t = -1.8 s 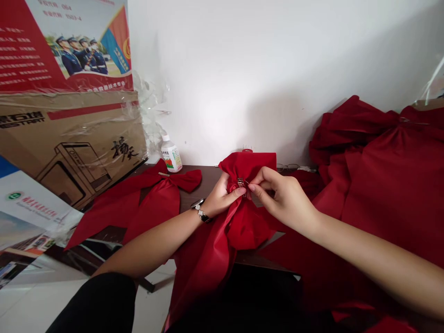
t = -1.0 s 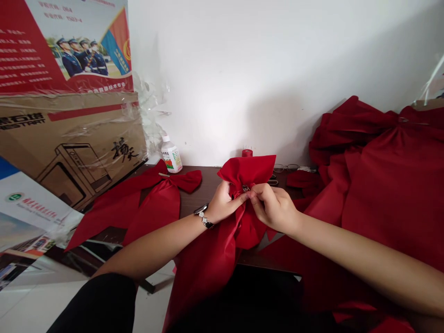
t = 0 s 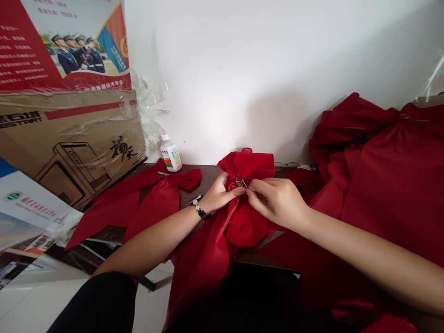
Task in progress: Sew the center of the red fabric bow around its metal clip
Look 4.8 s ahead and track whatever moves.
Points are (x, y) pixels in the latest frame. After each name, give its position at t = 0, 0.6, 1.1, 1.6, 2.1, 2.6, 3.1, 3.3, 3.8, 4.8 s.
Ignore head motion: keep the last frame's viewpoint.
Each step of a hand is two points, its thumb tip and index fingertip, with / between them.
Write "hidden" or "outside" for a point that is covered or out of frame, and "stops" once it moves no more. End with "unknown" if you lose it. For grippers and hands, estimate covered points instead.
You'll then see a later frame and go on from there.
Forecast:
red fabric bow with metal clip: (236, 196) (238, 198) (238, 197) (239, 199) (241, 202) (241, 201) (241, 202) (242, 202) (242, 203) (240, 199)
sewing needle with red thread: (244, 184) (245, 187) hidden hidden hidden hidden hidden hidden hidden (275, 162)
left hand: (247, 189)/(240, 175) (250, 192)/(243, 176) (247, 188)/(240, 175) (250, 194)/(248, 188) (253, 202)/(251, 190) (254, 199)/(250, 189) (254, 200)/(249, 188) (254, 203)/(250, 190) (254, 201)/(250, 189) (251, 192)/(248, 185)
right hand: (250, 191)/(257, 200) (249, 191)/(256, 199) (243, 192)/(252, 192) (251, 174)/(252, 182) (251, 188)/(257, 187) (252, 186)/(262, 185) (252, 187)/(264, 185) (254, 190)/(269, 189) (251, 189)/(263, 190) (265, 171)/(276, 171)

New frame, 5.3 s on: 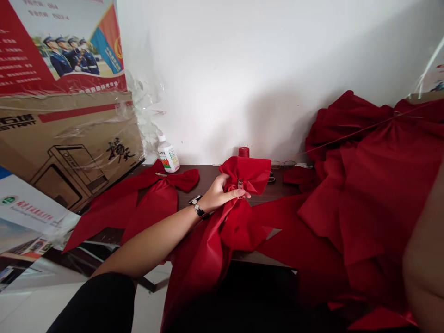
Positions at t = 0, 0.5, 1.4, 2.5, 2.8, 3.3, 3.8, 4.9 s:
sewing needle with red thread: hidden hidden (252, 174) (252, 180) (252, 181) (247, 184) hidden hidden
left hand: (247, 191)/(242, 183) (247, 194)/(242, 187) (242, 189)/(239, 180) (249, 195)/(243, 194) (249, 195)/(243, 191) (249, 193)/(245, 186) stops

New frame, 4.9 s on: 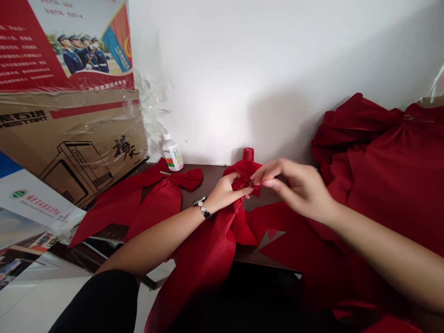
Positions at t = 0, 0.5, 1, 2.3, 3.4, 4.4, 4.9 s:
sewing needle with red thread: hidden hidden hidden (248, 188) hidden (325, 131) hidden
left hand: (255, 190)/(249, 183) (249, 184)/(245, 179) (246, 188)/(244, 179) (251, 192)/(241, 184) (251, 201)/(249, 190) (250, 190)/(243, 186) (249, 187)/(242, 183)

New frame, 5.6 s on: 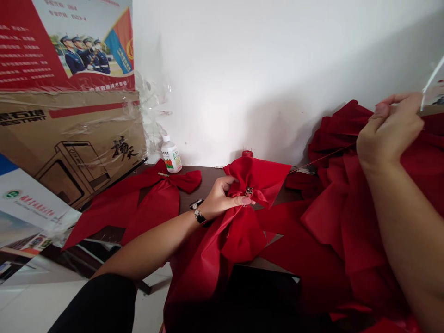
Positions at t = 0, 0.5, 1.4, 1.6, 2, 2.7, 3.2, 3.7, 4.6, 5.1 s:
red fabric bow with metal clip: (242, 203) (241, 197) (240, 199) (240, 200) (241, 200) (241, 200) (242, 202) (241, 199) (243, 215) (239, 210)
left hand: (252, 202)/(244, 195) (252, 192)/(245, 187) (253, 198)/(245, 190) (253, 199)/(245, 193) (253, 199)/(247, 195) (255, 198)/(247, 193) (255, 200)/(249, 196) (253, 197)/(247, 189) (263, 212)/(257, 202) (257, 206)/(253, 193)
right hand: (381, 113)/(382, 101) (322, 125)/(330, 112) (257, 186)/(261, 190) (258, 186)/(256, 185) (258, 188)/(255, 189) (259, 188)/(260, 193) (258, 190)/(258, 195) (256, 188)/(262, 193) (256, 185)/(256, 190) unknown

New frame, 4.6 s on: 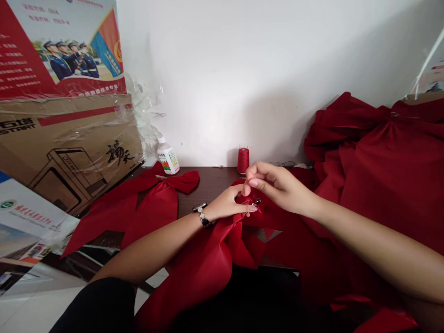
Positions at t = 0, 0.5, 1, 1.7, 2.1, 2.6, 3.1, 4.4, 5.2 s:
red fabric bow with metal clip: (240, 213) (237, 208) (237, 202) (232, 202) (232, 202) (232, 202) (233, 202) (236, 201) (238, 200)
left hand: (259, 209)/(254, 199) (254, 203)/(250, 191) (253, 194)/(247, 183) (252, 194)/(242, 183) (247, 195)/(239, 189) (249, 196)/(240, 188) (249, 196)/(241, 186) (244, 199)/(242, 183) (244, 198)/(247, 183)

